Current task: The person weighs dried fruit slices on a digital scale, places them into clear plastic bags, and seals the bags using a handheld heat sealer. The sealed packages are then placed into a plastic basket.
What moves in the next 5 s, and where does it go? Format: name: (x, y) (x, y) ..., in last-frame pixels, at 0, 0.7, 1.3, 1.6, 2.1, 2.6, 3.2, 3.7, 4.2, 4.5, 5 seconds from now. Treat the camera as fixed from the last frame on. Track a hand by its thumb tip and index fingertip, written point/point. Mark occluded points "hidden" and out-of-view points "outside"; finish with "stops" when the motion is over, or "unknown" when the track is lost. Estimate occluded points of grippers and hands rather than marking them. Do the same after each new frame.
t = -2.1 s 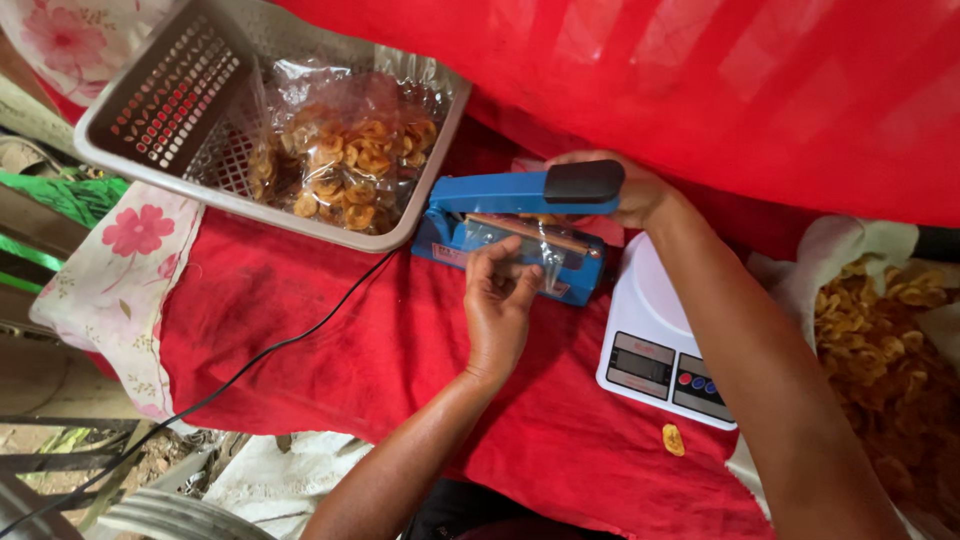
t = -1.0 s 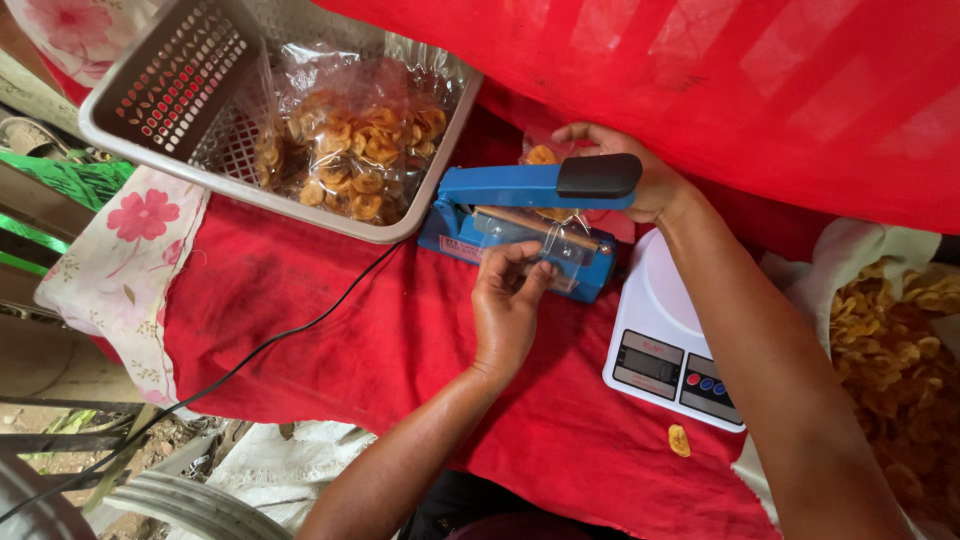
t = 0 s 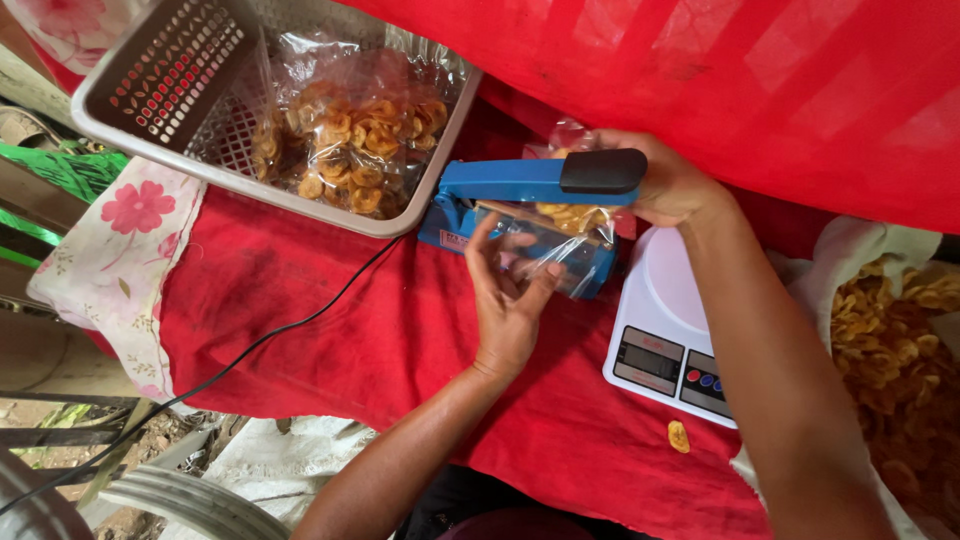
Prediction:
clear plastic bag of dried fruit slices: (567, 214) (675, 186) (753, 217) (757, 216) (717, 221) (736, 228) (630, 229) (556, 213) (537, 218) stops
left hand: (551, 270)/(500, 220) (662, 199)/(662, 175) (742, 197)/(752, 190) (727, 191)/(741, 198) (706, 192)/(695, 192) (720, 258)/(753, 189) (591, 263)/(611, 221) (544, 265)/(544, 236) (528, 250)/(528, 240) (525, 260)/(519, 240) (532, 259)/(511, 235)
right hand: (583, 159)/(571, 156) (703, 218)/(730, 169) (801, 230)/(808, 215) (824, 223)/(820, 204) (801, 225)/(749, 197) (769, 208)/(735, 176) (653, 190)/(646, 170) (552, 161)/(536, 136) (518, 155)/(508, 144) (522, 160)/(507, 140) (527, 176)/(503, 146)

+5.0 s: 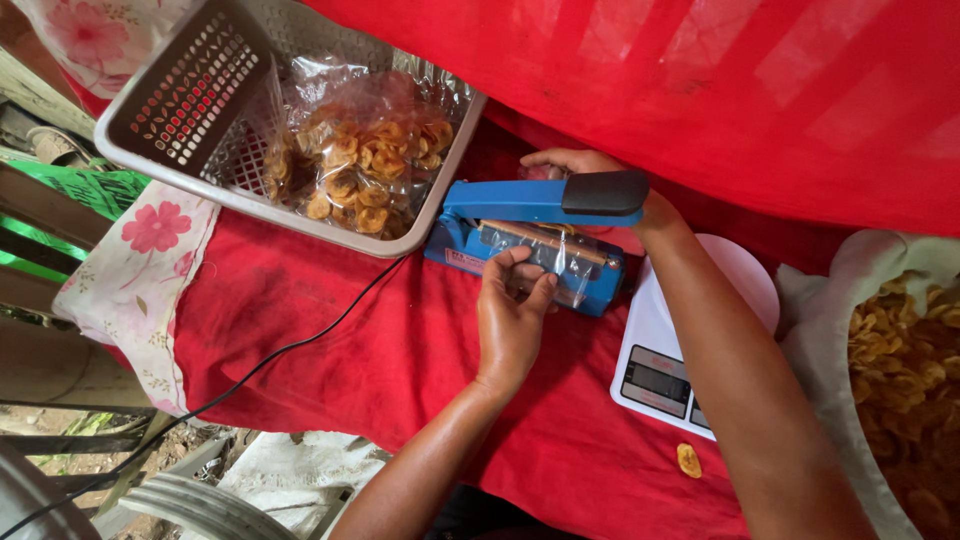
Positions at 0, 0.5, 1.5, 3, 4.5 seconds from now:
right hand: (547, 196)/(522, 166) (553, 193)/(530, 164) (550, 215)/(527, 189) stops

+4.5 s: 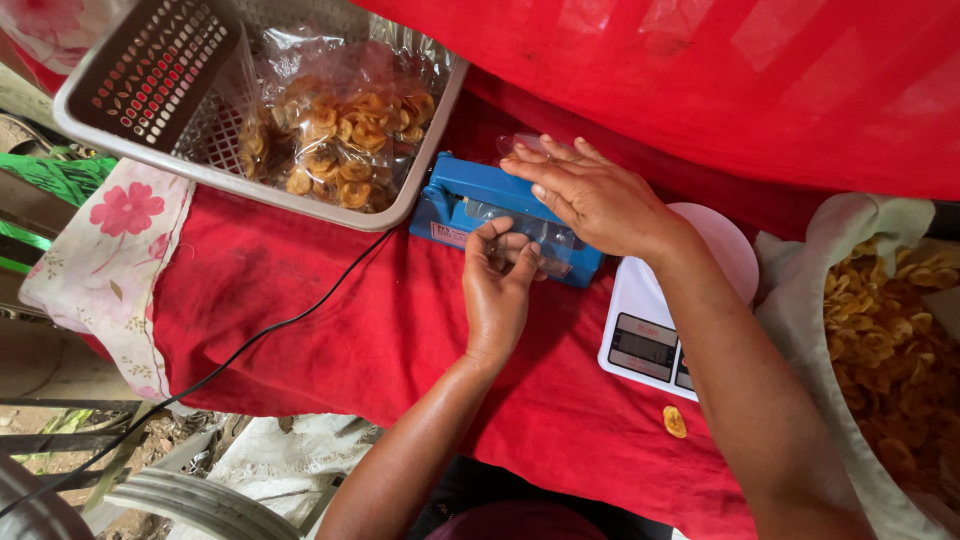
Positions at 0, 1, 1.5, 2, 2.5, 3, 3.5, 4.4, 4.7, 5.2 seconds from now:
clear plastic bag of dried fruit slices: (533, 226) (531, 226) (530, 225) (530, 222) (529, 224) (527, 213) (533, 211) (554, 200) (721, 130) (721, 197)
left hand: (534, 247)/(511, 223) (534, 245)/(510, 221) (534, 245)/(511, 220) (534, 245)/(530, 236) (537, 247)/(530, 236) (536, 248)/(526, 234) (535, 251)/(526, 238) (534, 248)/(506, 213) (665, 265)/(627, 205) (700, 230)/(691, 199)
right hand: (535, 191)/(509, 162) (534, 190)/(508, 161) (535, 191)/(514, 162) (536, 187)/(531, 173) (536, 190)/(533, 176) (600, 120)/(593, 119) (572, 156)/(557, 149) (617, 135)/(612, 123) (746, 171)/(742, 144) (723, 235)/(726, 208)

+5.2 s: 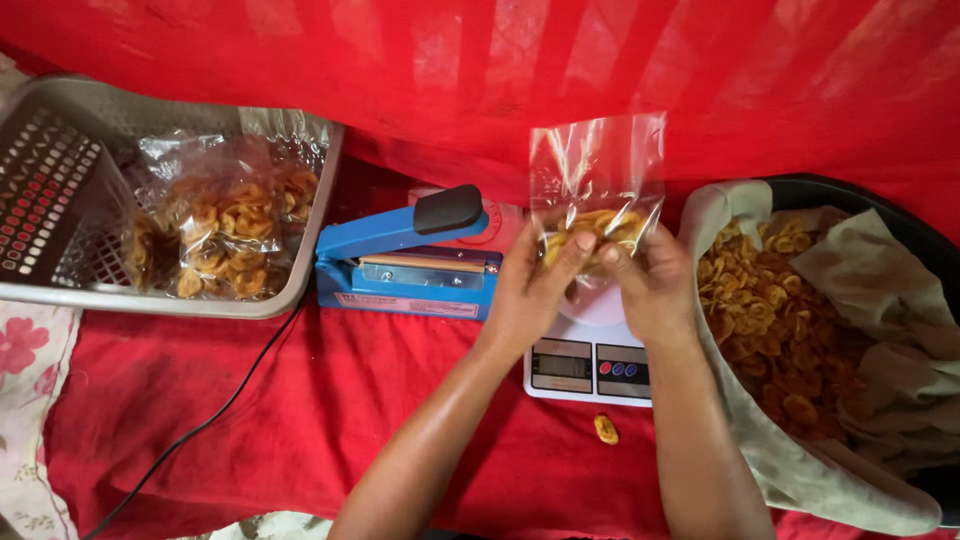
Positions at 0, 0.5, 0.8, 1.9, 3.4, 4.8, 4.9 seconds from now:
clear plastic bag of dried fruit slices: (597, 210) (609, 218) (613, 213) (426, 248) (427, 263) stops
blue heat sealer with black-tipped lever: (406, 260) (406, 260) (406, 260) (406, 260) (382, 264) (394, 258) (394, 258)
left hand: (582, 244)/(572, 215) (603, 236)/(596, 223) (592, 230)/(589, 223) (438, 291)/(443, 283) (441, 293)/(437, 284) (441, 283)/(437, 278) (440, 284)/(435, 277)
right hand: (606, 244)/(607, 217) (626, 242)/(622, 224) (624, 244)/(636, 207) (428, 185)/(412, 159) (397, 232)/(380, 211) (415, 237)/(403, 220) (416, 238)/(403, 219)

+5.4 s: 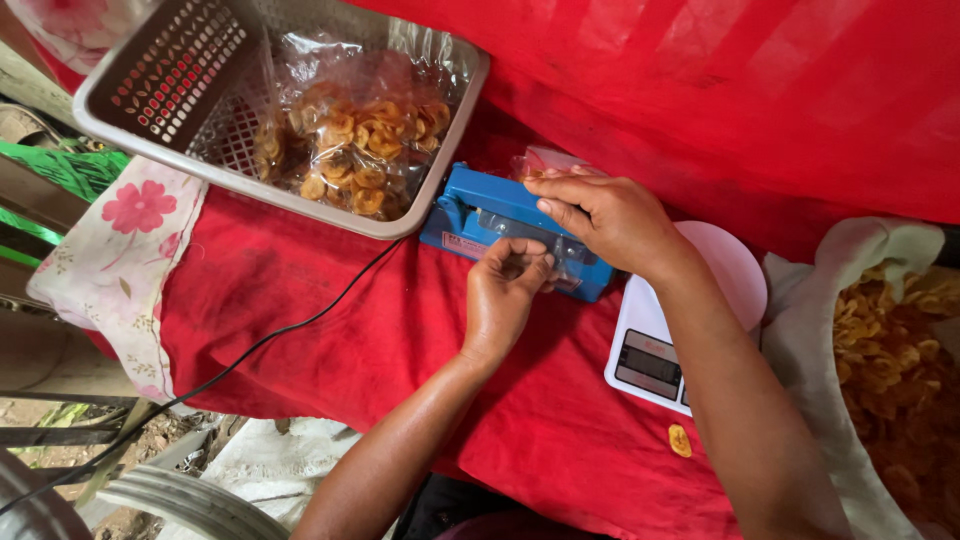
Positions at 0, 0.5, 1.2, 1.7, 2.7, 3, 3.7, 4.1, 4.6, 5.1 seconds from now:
right hand: (542, 206)/(530, 183) (542, 207)/(530, 183) (542, 208)/(530, 184) (541, 207)/(529, 183) (541, 208)/(529, 183) (542, 208)/(530, 183) (612, 150)/(604, 139) (595, 157)/(575, 150) (588, 156)/(573, 141) (590, 177)/(577, 172)

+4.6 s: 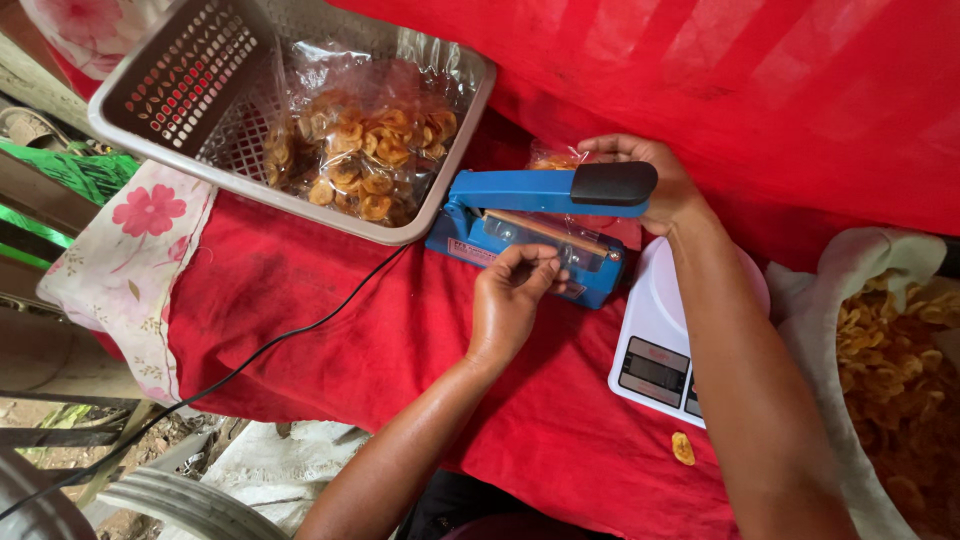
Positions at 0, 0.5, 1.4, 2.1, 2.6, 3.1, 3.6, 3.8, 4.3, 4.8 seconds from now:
left hand: (552, 260)/(555, 253) (554, 263)/(554, 255) (553, 260)/(552, 250) (551, 258)/(550, 251) (533, 244)/(537, 241) (557, 256)/(558, 250) stops
right hand: (597, 160)/(582, 145) (599, 181)/(586, 176) (561, 204)/(548, 185) (569, 220)/(554, 195) stops

